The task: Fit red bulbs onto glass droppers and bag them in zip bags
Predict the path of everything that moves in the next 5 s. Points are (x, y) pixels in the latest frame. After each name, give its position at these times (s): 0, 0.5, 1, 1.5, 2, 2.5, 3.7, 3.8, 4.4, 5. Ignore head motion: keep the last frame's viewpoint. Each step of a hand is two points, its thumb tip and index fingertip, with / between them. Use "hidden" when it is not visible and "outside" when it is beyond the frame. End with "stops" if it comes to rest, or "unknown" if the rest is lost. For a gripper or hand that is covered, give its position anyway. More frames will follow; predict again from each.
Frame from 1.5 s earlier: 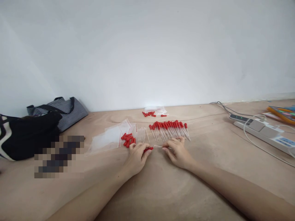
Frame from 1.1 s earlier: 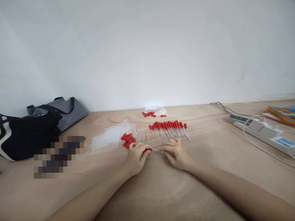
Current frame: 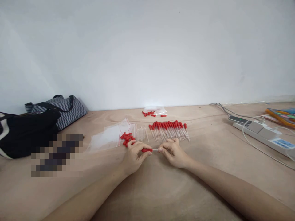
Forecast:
red rubber bulb: (147, 150) (147, 154) (145, 149) (149, 127) stops
glass dropper tube: (156, 150) (157, 153) (155, 150) (151, 134) hidden hidden (153, 137) stops
red rubber bulb: hidden hidden hidden hidden (126, 137) (133, 136) (147, 148) (148, 148) (148, 150) (147, 154)
glass dropper tube: hidden hidden hidden hidden hidden hidden (162, 144) (161, 145) (156, 150) (156, 153)
left hand: (151, 152)/(151, 151) (154, 155)/(153, 153) (150, 150)/(151, 148) (129, 138)/(130, 137) (128, 137)/(128, 137) (132, 138)/(133, 138) (147, 149)/(149, 150) (148, 150)/(149, 150) (150, 151)/(151, 151) (152, 154)/(152, 156)
right hand: (159, 149)/(160, 156) (158, 151)/(159, 159) (160, 153)/(159, 153) (152, 136)/(151, 133) (149, 134)/(150, 135) (148, 134)/(148, 135) (167, 144)/(166, 146) (165, 146)/(164, 148) (160, 152)/(158, 153) (158, 152)/(158, 156)

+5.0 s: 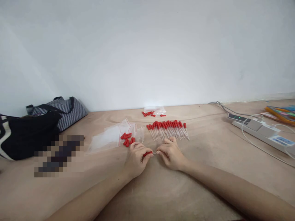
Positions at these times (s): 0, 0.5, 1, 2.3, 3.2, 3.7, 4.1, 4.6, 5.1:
red rubber bulb: (147, 153) (147, 150) (155, 129) hidden hidden hidden hidden hidden hidden
glass dropper tube: (156, 152) (155, 149) (161, 136) hidden hidden hidden hidden hidden hidden
red rubber bulb: hidden hidden hidden hidden hidden (132, 141) (145, 146) (150, 151) (148, 148)
glass dropper tube: hidden hidden hidden hidden (164, 140) (164, 142) (166, 142) (159, 147) (157, 147)
left hand: (152, 153)/(152, 155) (150, 151)/(150, 153) (139, 141)/(139, 136) (133, 141)/(131, 141) (133, 141)/(131, 142) (136, 142)/(133, 142) (142, 148)/(143, 147) (151, 152)/(153, 153) (149, 149)/(150, 150)
right hand: (158, 151)/(158, 155) (158, 150)/(156, 153) (165, 139)/(164, 142) (145, 133)/(147, 135) (167, 145)/(170, 149) (167, 148)/(171, 151) (170, 144)/(169, 146) (167, 147)/(165, 149) (165, 150)/(159, 148)

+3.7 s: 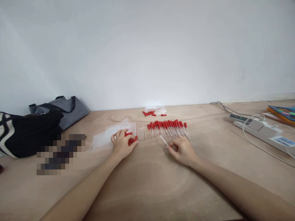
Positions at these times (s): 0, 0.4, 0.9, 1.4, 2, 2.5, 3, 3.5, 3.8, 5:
red rubber bulb: (132, 141) (146, 145) (151, 150) (148, 147) (148, 149) (147, 152) (148, 154) (149, 156) (153, 127) hidden
glass dropper tube: (165, 141) (166, 142) (159, 146) (157, 147) (156, 149) (156, 151) (157, 153) (155, 157) (159, 132) hidden
left hand: (137, 141)/(134, 141) (142, 147)/(143, 146) (151, 151)/(153, 152) (149, 148)/(150, 149) (150, 150)/(151, 151) (151, 152)/(152, 154) (153, 154)/(153, 155) (151, 156)/(151, 160) (137, 139)/(133, 132) (133, 139)/(131, 140)
right hand: (168, 147)/(171, 151) (170, 143)/(169, 146) (167, 146)/(165, 149) (165, 149)/(159, 147) (163, 150)/(157, 150) (161, 151)/(159, 155) (160, 152)/(160, 159) (160, 157)/(160, 160) (161, 134)/(161, 138) (146, 133)/(148, 132)

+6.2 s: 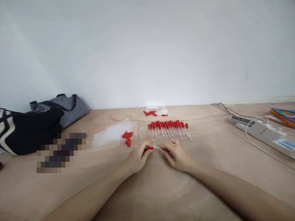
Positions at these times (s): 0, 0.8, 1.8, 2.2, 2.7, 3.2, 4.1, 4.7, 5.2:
red rubber bulb: (150, 148) (150, 150) (150, 152) (163, 125) (158, 125) hidden hidden hidden hidden
glass dropper tube: (158, 148) (157, 150) (157, 151) (167, 130) (162, 130) hidden hidden hidden hidden
red rubber bulb: hidden hidden hidden hidden hidden (125, 134) (150, 150) (152, 148) (152, 151)
glass dropper tube: hidden hidden hidden hidden hidden hidden (168, 144) (159, 148) (159, 151)
left hand: (150, 150)/(151, 151) (151, 151)/(152, 153) (153, 153)/(154, 154) (137, 141)/(134, 134) (134, 137)/(131, 135) (127, 134)/(127, 131) (148, 152)/(153, 150) (153, 150)/(155, 150) (153, 152)/(154, 153)
right hand: (164, 152)/(159, 152) (167, 151)/(157, 150) (160, 153)/(158, 155) (167, 130)/(168, 133) (162, 127)/(164, 129) (147, 130)/(149, 130) (176, 149)/(168, 146) (166, 151)/(160, 149) (167, 152)/(158, 151)

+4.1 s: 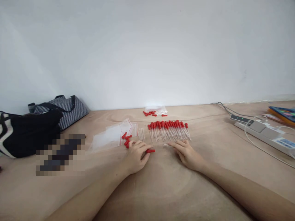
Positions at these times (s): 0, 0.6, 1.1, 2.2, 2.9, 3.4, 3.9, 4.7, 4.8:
red rubber bulb: (150, 151) (152, 149) (152, 152) (147, 151) (148, 128) (147, 127) hidden hidden hidden
glass dropper tube: (168, 145) (159, 149) (159, 152) (156, 153) (150, 135) hidden hidden hidden hidden
red rubber bulb: hidden hidden hidden hidden (124, 138) (127, 137) (130, 133) (150, 150) (150, 150)
left hand: (148, 153)/(153, 151) (153, 150)/(155, 151) (153, 152)/(154, 154) (148, 150)/(148, 153) (129, 135)/(130, 135) (128, 136)/(129, 137) (130, 134)/(131, 135) (149, 152)/(152, 153) (150, 152)/(152, 152)
right hand: (177, 150)/(168, 146) (166, 151)/(160, 150) (167, 153)/(158, 152) (161, 154)/(161, 158) (149, 133)/(151, 137) (146, 132)/(148, 132) (143, 133)/(145, 133) (170, 150)/(164, 149) (167, 151)/(162, 151)

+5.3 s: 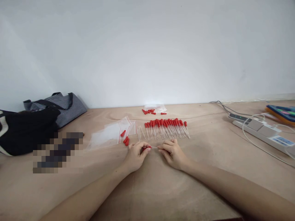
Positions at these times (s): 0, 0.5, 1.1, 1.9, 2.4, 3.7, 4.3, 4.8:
red rubber bulb: (148, 147) (147, 150) (147, 152) (143, 125) stops
glass dropper tube: (156, 147) (156, 150) (155, 152) (147, 133) hidden (148, 134) stops
red rubber bulb: (123, 133) (123, 133) (123, 133) (123, 133) (123, 133) (147, 148) (148, 151) (149, 152)
left hand: (150, 149)/(150, 150) (151, 151)/(150, 152) (151, 152)/(151, 154) (124, 132)/(123, 130) (125, 134)/(123, 134) (149, 150)/(149, 150) (151, 151)/(152, 153) (153, 150)/(154, 152)
right hand: (161, 150)/(157, 151) (161, 150)/(159, 153) (157, 150)/(157, 158) (146, 132)/(146, 131) (144, 132)/(145, 132) (164, 151)/(156, 148) (162, 151)/(156, 151) (157, 150)/(156, 157)

